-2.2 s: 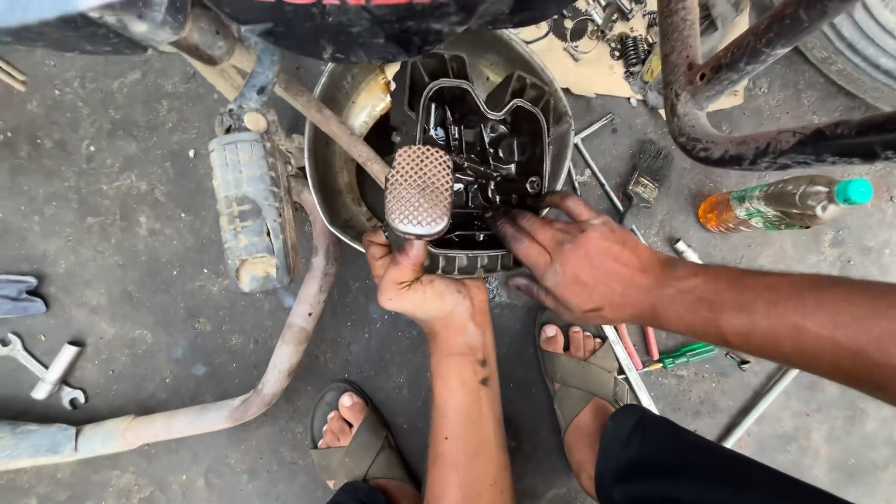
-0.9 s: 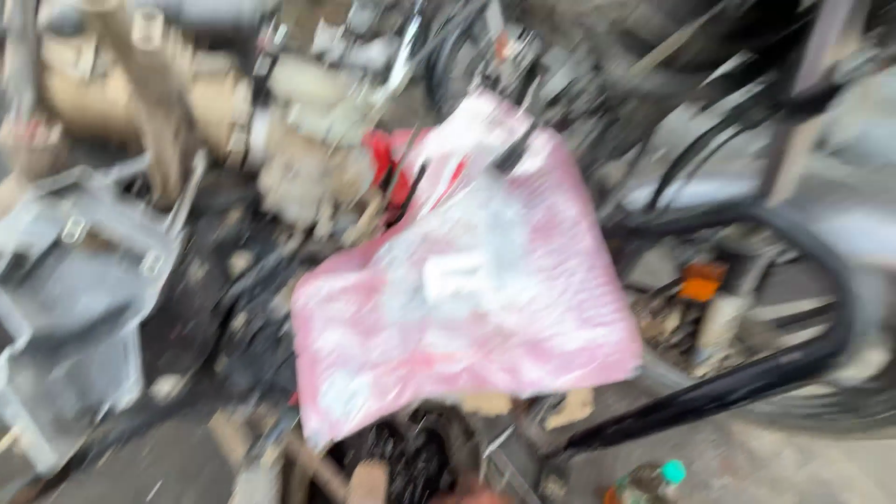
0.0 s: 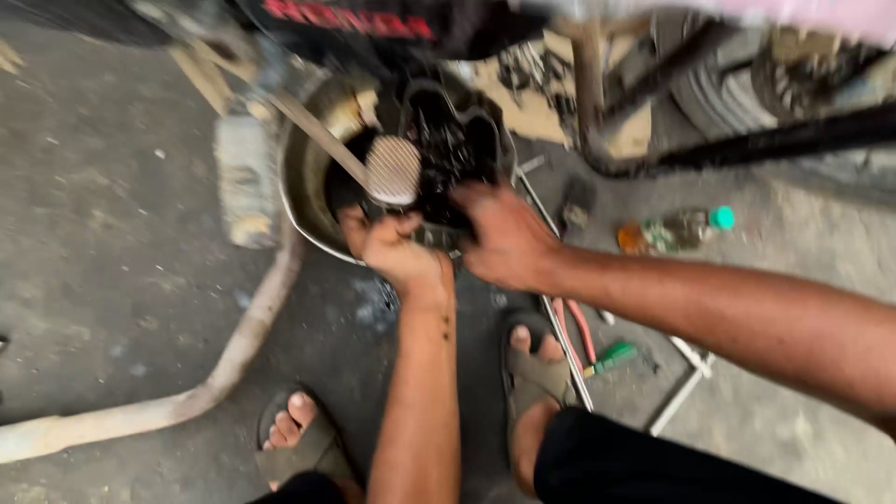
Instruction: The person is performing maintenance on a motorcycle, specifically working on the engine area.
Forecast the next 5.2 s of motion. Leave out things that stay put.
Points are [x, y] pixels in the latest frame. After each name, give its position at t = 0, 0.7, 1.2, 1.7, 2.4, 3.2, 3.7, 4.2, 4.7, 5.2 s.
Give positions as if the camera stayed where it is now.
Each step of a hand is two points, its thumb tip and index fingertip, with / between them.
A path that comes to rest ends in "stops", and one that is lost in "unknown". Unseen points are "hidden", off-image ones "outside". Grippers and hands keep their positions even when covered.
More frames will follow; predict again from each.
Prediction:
black engine valve cover: [448, 157] [445, 140] [437, 162] [429, 144] [454, 151] [452, 189] [455, 158] [431, 178] [443, 183] [433, 189]
plastic bottle with green cap: [675, 231] [675, 231] [675, 231] [675, 231] [675, 231] [675, 231] [675, 231] [675, 231] [665, 234] [614, 258]
left hand: [399, 220]/[373, 205] [401, 220]/[385, 206] [394, 233]/[377, 206] [400, 227]/[376, 201] [396, 236]/[392, 213] [401, 237]/[403, 201] [393, 225]/[392, 199] [378, 217]/[372, 177] [393, 222]/[388, 185] [377, 234]/[370, 213]
right hand: [476, 242]/[455, 197] [436, 227]/[412, 208] [499, 248]/[456, 200] [444, 221]/[418, 206] [436, 219]/[422, 212] [445, 189]/[425, 160] [458, 224]/[431, 192] [650, 221]/[598, 230] [646, 261]/[680, 243] [613, 249]/[611, 242]

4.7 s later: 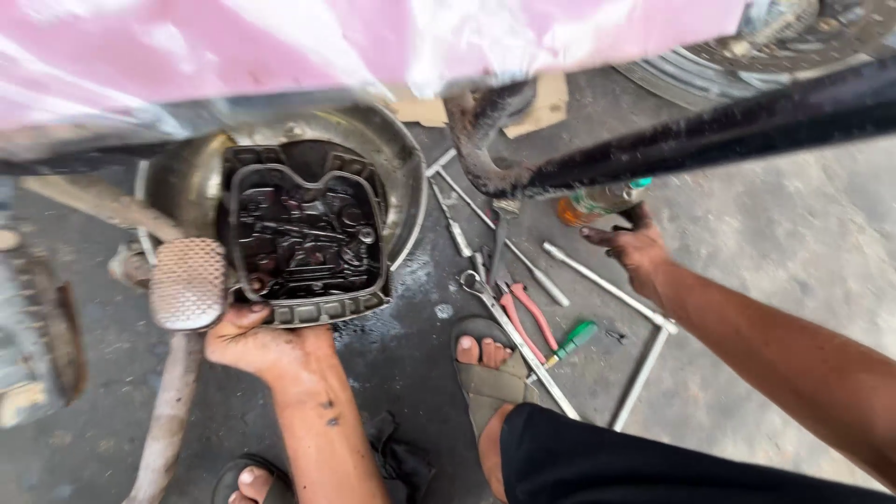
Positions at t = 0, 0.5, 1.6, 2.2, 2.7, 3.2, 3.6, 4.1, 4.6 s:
black engine valve cover: [308, 235] [300, 244] [252, 228] [248, 229] [310, 214] [323, 224] [324, 230] [332, 221] [320, 230]
plastic bottle with green cap: [602, 202] [544, 256] [433, 263] [428, 295] [420, 318] [428, 301] [435, 296] [436, 330] [422, 271]
left hand: [249, 309]/[238, 259] [244, 320]/[230, 295] [266, 275]/[216, 283] [178, 289]/[193, 280] [227, 282]/[240, 258] [244, 287]/[265, 259] [256, 287]/[277, 254] [231, 275]/[266, 244] [244, 273]/[266, 246]
right hand: [588, 235]/[623, 202] [542, 243]/[541, 229] [436, 265]/[447, 248] [431, 279]/[443, 264] [403, 288]/[427, 283] [421, 276]/[432, 278] [421, 283]/[446, 273] [412, 311]/[437, 294] [400, 261]/[430, 256]

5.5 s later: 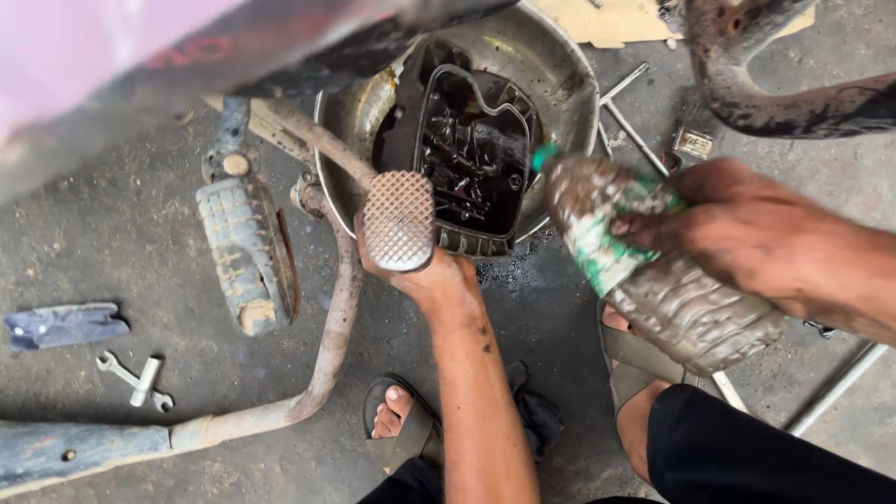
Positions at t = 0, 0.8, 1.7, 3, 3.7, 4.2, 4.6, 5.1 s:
black engine valve cover: [472, 157] [447, 143] [460, 147] [469, 139] [480, 142] [488, 136] stops
plastic bottle with green cap: [651, 256] [649, 279] [648, 269] [638, 315] [640, 320] [635, 314] [647, 302] [644, 301]
left hand: [393, 205]/[388, 188] [361, 209]/[381, 193] [471, 218]/[396, 174] [412, 211]/[371, 168] [401, 217]/[376, 172] [414, 210]/[377, 161] [421, 211]/[382, 157] [427, 204]/[377, 157]
right hand: [658, 240]/[650, 235] [623, 256]/[643, 262] [618, 255]/[639, 267] [617, 302]/[622, 294] [636, 315]/[619, 284] [601, 308]/[609, 272] [617, 290]/[625, 257] [614, 284]/[633, 263]

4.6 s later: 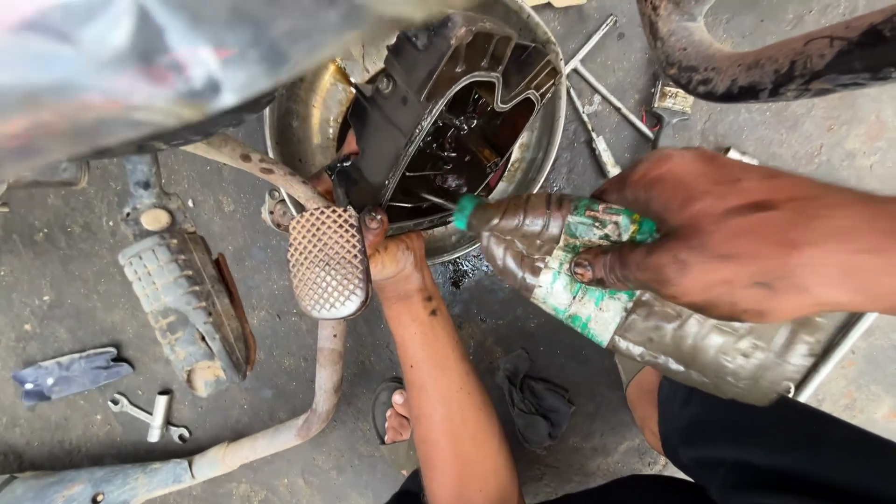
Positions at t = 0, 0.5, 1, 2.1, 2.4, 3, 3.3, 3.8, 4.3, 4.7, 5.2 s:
black engine valve cover: [448, 123] [453, 116] [453, 110] [462, 97] [444, 100] [420, 106] [437, 108] [443, 110] [452, 120] [459, 116] [465, 109]
plastic bottle with green cap: [641, 287] [639, 286] [636, 286] [674, 260] [648, 289] [639, 259] [637, 226] [616, 262] [601, 291] [607, 263] [608, 253]
left hand: [381, 210]/[335, 153] [388, 201]/[332, 153] [384, 201]/[333, 153] [406, 193]/[333, 147] [417, 178]/[360, 142] [392, 157]/[338, 141] [383, 157]/[330, 134] [349, 175]/[334, 138] [366, 176]/[335, 149] [345, 173]/[338, 147] [347, 180]/[356, 150]
right hand: [606, 278]/[616, 237] [602, 272]/[625, 242] [599, 270]/[640, 267] [636, 263]/[638, 248] [614, 281]/[630, 263] [618, 248]/[649, 230] [622, 260]/[632, 233] [615, 251]/[612, 226] [584, 276]/[607, 252] [590, 279]/[600, 268] [609, 259]/[604, 228]

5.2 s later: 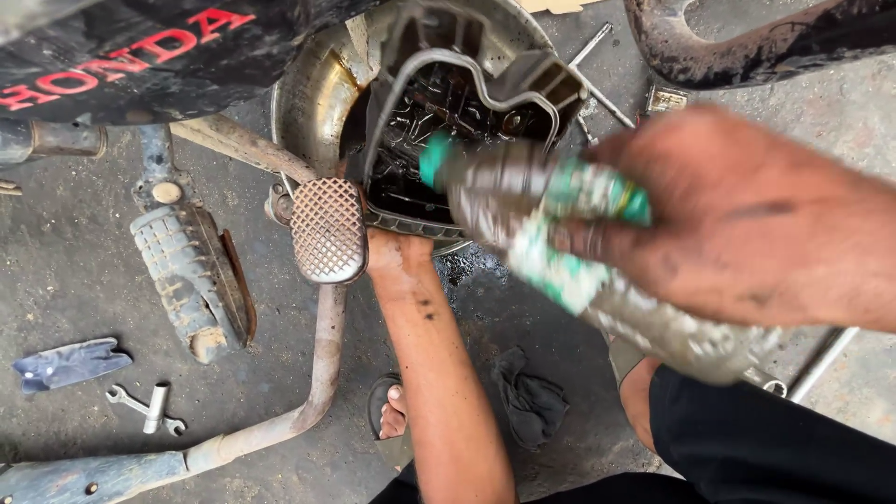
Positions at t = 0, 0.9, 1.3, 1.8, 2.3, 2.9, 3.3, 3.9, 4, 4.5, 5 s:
black engine valve cover: [462, 119] [431, 126] [419, 137] [416, 134] [384, 124] [389, 129] [389, 133] [380, 129] [384, 129] [385, 127] [402, 123]
plastic bottle with green cap: [595, 249] [581, 239] [547, 106] [547, 234] [579, 193] [595, 180] [598, 202] [600, 157] [600, 153] [607, 176] [655, 179]
left hand: [348, 185]/[358, 157] [330, 189]/[366, 159] [304, 206]/[339, 162] [339, 199]/[332, 188] [366, 223]/[327, 199] [406, 206]/[341, 173] [423, 192]/[351, 168] [410, 176]/[352, 170] [410, 175]/[357, 173] [408, 177]/[351, 172] [433, 185]/[352, 148]
right hand: [595, 254]/[592, 226] [604, 260]/[654, 251] [600, 181]/[623, 136] [621, 221]/[592, 186] [633, 199]/[626, 178] [642, 189]/[626, 177] [617, 194]/[628, 175] [633, 183]/[645, 159] [635, 176]/[657, 156] [650, 199]/[657, 177] [634, 268]/[702, 191]

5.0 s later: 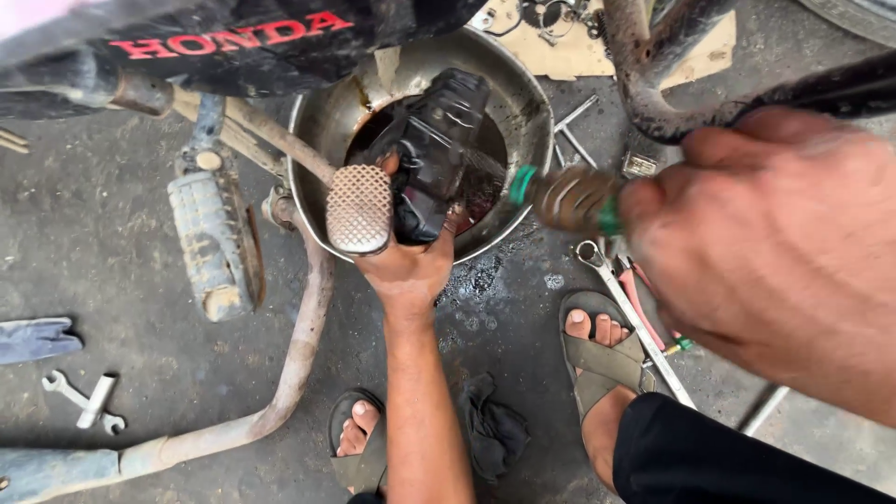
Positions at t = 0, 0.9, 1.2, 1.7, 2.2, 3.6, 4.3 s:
black engine valve cover: [437, 151] [430, 147] [427, 141] [406, 140] [406, 140] [426, 148] [412, 153]
plastic bottle with green cap: [651, 213] [620, 232] [606, 240] [600, 78] [588, 63] [650, 19] [576, 87]
left hand: [453, 209]/[391, 165] [425, 234]/[427, 185] [427, 244]/[426, 186] [429, 241]/[434, 184] [435, 241]/[444, 184] [430, 246]/[439, 187] [390, 221]/[349, 206]
right hand: [631, 285]/[687, 225] [653, 286]/[659, 230] [647, 258]/[648, 217] [557, 161]/[564, 140] [551, 142]/[550, 127] [600, 109]/[605, 106] [552, 157]/[550, 118]

